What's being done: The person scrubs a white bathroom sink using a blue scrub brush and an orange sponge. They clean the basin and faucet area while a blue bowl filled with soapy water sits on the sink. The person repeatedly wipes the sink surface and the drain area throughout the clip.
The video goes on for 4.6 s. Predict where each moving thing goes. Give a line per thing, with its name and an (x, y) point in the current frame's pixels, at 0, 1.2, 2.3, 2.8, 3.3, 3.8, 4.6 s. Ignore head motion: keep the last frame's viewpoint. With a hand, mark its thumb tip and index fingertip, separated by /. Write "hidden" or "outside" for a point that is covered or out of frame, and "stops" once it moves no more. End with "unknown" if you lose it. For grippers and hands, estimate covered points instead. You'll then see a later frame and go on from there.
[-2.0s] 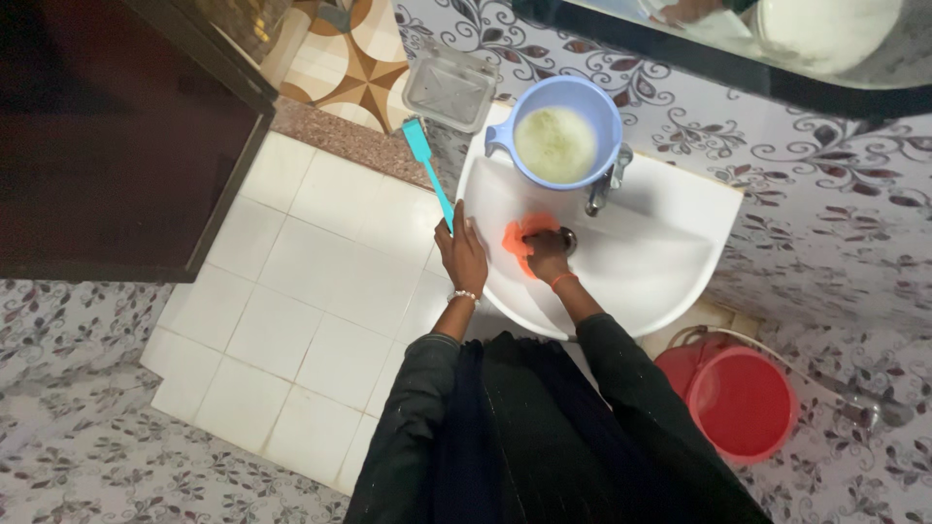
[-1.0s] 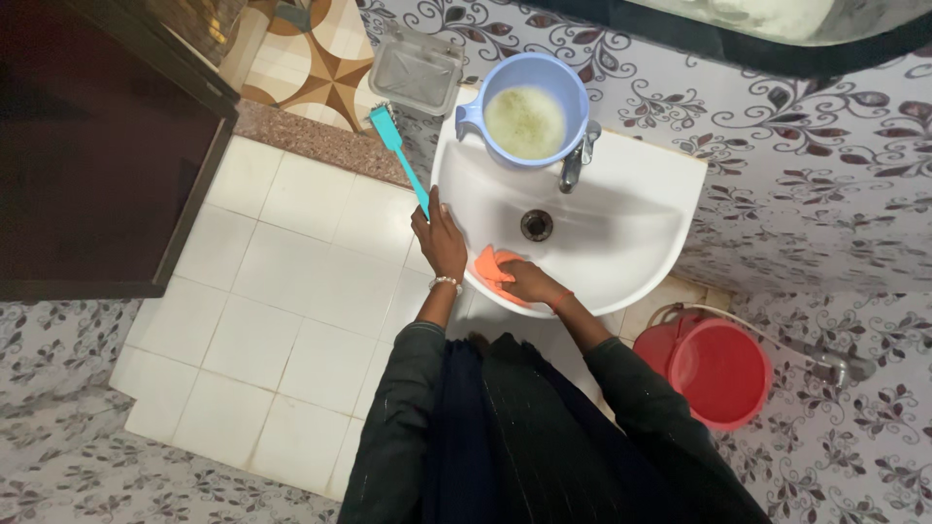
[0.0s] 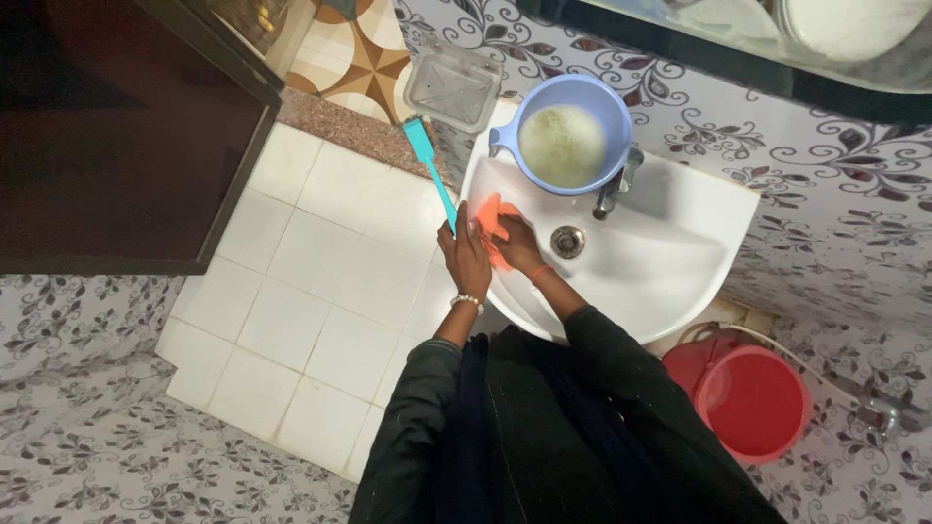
orange sponge cloth: (494, 224) (552, 295) (502, 262) (534, 236) (570, 240) (555, 274) (602, 247)
right hand: (492, 237)/(493, 216) (558, 312)/(552, 297) (500, 281)/(495, 263) (533, 255)/(527, 246) (563, 281)/(562, 251) (546, 301)/(551, 280) (589, 261)/(604, 240)

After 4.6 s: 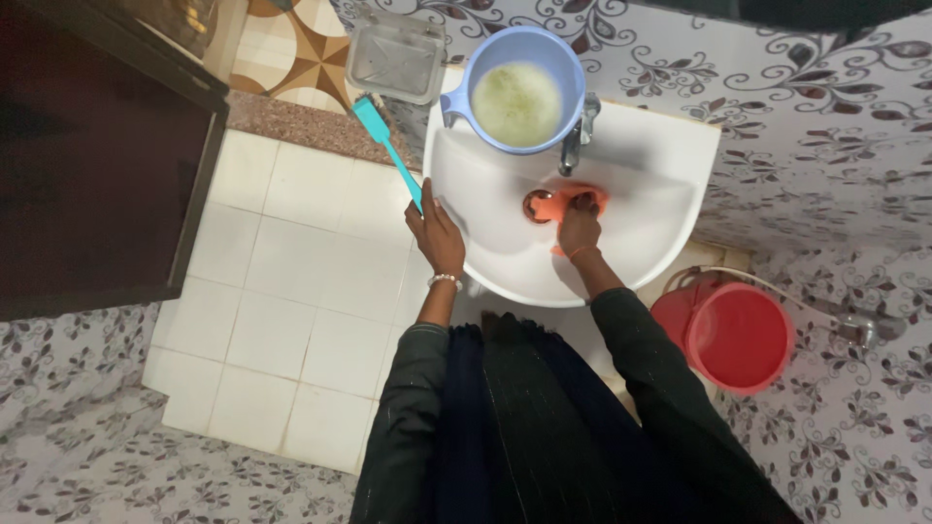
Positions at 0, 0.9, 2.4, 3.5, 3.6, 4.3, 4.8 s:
turquoise long-handled scrub brush: (393, 153) (393, 150) (390, 148) (410, 165) (415, 168) (442, 169) (441, 171)
orange sponge cloth: (571, 204) (463, 178) (586, 252) (514, 262) (516, 263) (595, 245) (611, 221)
left hand: (438, 204)/(428, 181) (438, 204)/(427, 180) (436, 201)/(425, 177) (455, 224)/(441, 189) (461, 229)/(447, 194) (475, 241)/(464, 201) (474, 239)/(464, 200)
right hand: (561, 220)/(572, 196) (469, 197)/(464, 167) (593, 266)/(591, 261) (521, 280)/(522, 267) (524, 281)/(525, 269) (614, 259)/(615, 255) (607, 235)/(620, 212)

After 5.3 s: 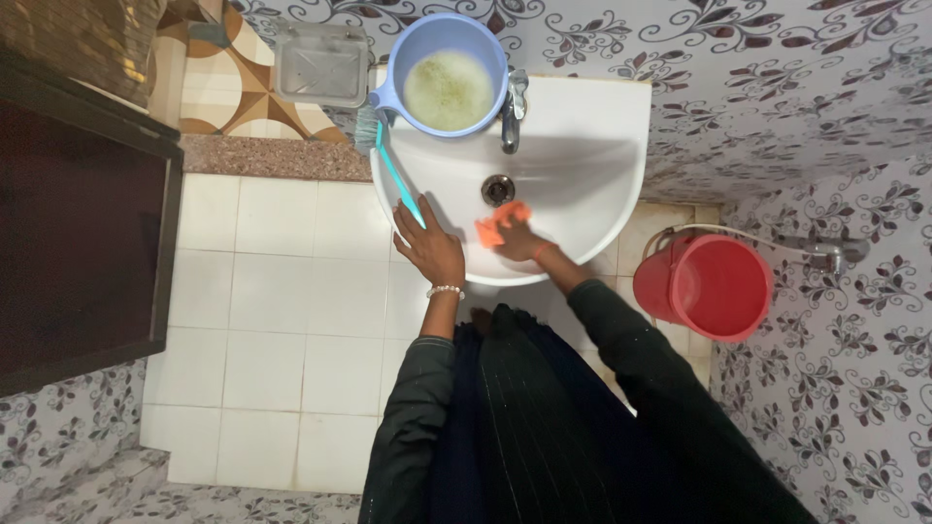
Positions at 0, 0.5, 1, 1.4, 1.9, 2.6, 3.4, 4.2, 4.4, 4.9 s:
orange sponge cloth: (499, 224) (480, 243) (562, 229) (615, 168) (615, 163) (586, 174) (468, 189) (426, 204) (445, 221) (510, 244)
right hand: (488, 249)/(483, 215) (484, 261)/(479, 241) (549, 248)/(575, 238) (627, 183)/(625, 182) (613, 175)/(613, 174) (580, 172)/(581, 169) (462, 197)/(455, 176) (430, 220)/(417, 214) (446, 245)/(434, 238) (516, 254)/(503, 245)

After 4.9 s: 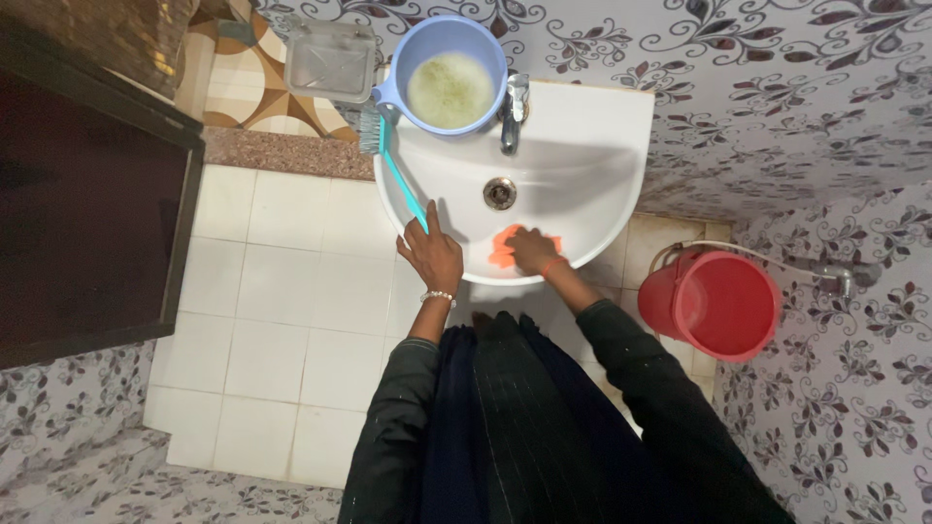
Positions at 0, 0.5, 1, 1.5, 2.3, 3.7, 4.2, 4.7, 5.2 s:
orange sponge cloth: (513, 246) (524, 241) (478, 241) (558, 205) (511, 205) (542, 230) (470, 220) (462, 181) (435, 182)
right hand: (517, 257)/(506, 247) (518, 249)/(517, 237) (474, 257)/(463, 243) (548, 212)/(559, 192) (496, 219)/(493, 198) (526, 242)/(523, 233) (454, 256)/(449, 239) (451, 202)/(449, 179) (426, 190)/(420, 183)

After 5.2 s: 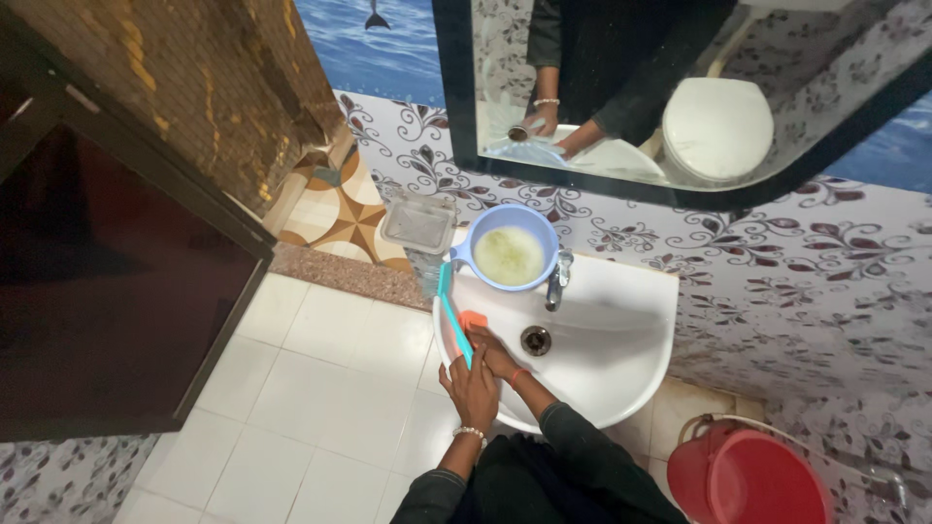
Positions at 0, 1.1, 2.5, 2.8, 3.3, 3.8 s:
orange sponge cloth: (473, 323) (600, 402) hidden (527, 422) (491, 348) (527, 378)
left hand: (485, 365)/(481, 345) (489, 379)/(487, 357) (499, 376)/(494, 358) stops
right hand: (465, 330)/(460, 322) (582, 411)/(600, 401) (493, 404)/(487, 386) (488, 395)/(484, 378) (470, 368)/(470, 344) (526, 396)/(516, 377)

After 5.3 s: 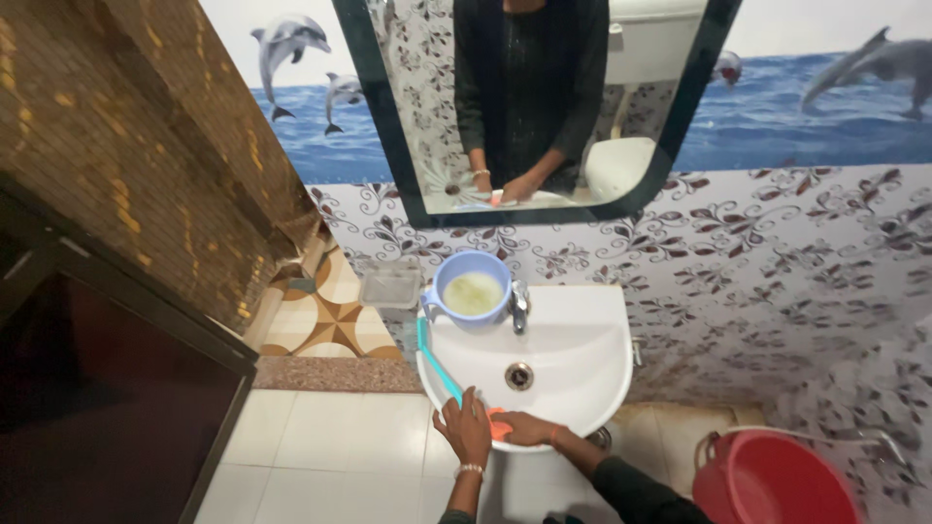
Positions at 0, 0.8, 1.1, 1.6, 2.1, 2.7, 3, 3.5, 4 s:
orange sponge cloth: (497, 424) (452, 371) (464, 366) (544, 373) (587, 359) (558, 407) (523, 420) (545, 422) (593, 376)
right hand: (494, 440)/(480, 421) (453, 382)/(452, 383) (471, 379)/(453, 359) (535, 385)/(537, 366) (570, 373)/(583, 352) (560, 405)/(562, 406) (535, 431)/(534, 426) (551, 445)/(550, 418) (596, 392)/(601, 374)

